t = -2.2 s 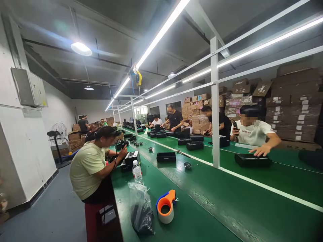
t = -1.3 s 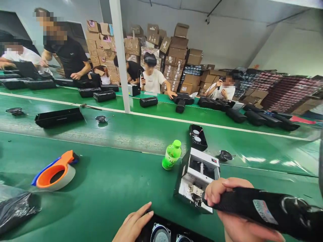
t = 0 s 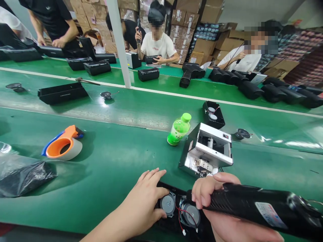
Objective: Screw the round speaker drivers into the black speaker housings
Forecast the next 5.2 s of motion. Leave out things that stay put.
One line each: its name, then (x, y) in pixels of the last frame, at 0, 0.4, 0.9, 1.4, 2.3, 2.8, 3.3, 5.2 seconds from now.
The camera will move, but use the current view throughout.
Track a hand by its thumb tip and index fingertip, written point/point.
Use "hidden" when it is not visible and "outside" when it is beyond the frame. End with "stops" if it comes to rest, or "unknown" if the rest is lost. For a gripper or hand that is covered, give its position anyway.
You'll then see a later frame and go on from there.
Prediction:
black electric screwdriver: (255, 207) (240, 199) (230, 196) (216, 198) outside (268, 171) outside outside
left hand: (162, 216)/(169, 198) (163, 216)/(169, 199) (164, 216)/(166, 199) (164, 215)/(167, 198) (158, 213)/(164, 193) (158, 214)/(167, 192) (163, 213)/(171, 193) (171, 229)/(175, 231)
right hand: outside/(219, 177) outside/(205, 175) outside/(199, 173) (236, 227)/(187, 179) unknown

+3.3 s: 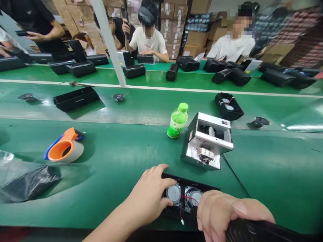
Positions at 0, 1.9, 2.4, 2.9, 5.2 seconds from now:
black electric screwdriver: (255, 233) outside (249, 231) (233, 222) (277, 216)
left hand: (169, 203)/(175, 184) (177, 216)/(181, 218) (178, 216)/(180, 217) (163, 202)/(174, 187) (159, 199)/(171, 174)
right hand: (252, 219)/outside (309, 231)/outside unknown

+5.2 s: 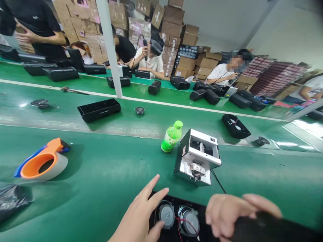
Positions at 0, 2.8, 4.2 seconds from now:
black electric screwdriver: (262, 230) hidden (184, 192)
black speaker housing: (179, 218) (176, 222) (173, 223)
left hand: (152, 221)/(165, 190) (166, 213)/(160, 182) outside/(154, 182)

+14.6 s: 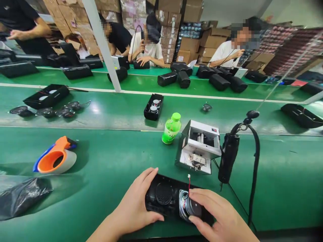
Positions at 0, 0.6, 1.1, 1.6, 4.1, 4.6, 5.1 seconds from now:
round speaker driver: (190, 205) (187, 198) (186, 200) (185, 200) (189, 198) stops
round speaker driver: (67, 113) (67, 113) (67, 113) (67, 113) hidden (166, 233) (166, 198)
right hand: (198, 210)/(191, 195) (190, 207)/(185, 196) (196, 207)/(185, 197) (193, 206)/(184, 197) unknown

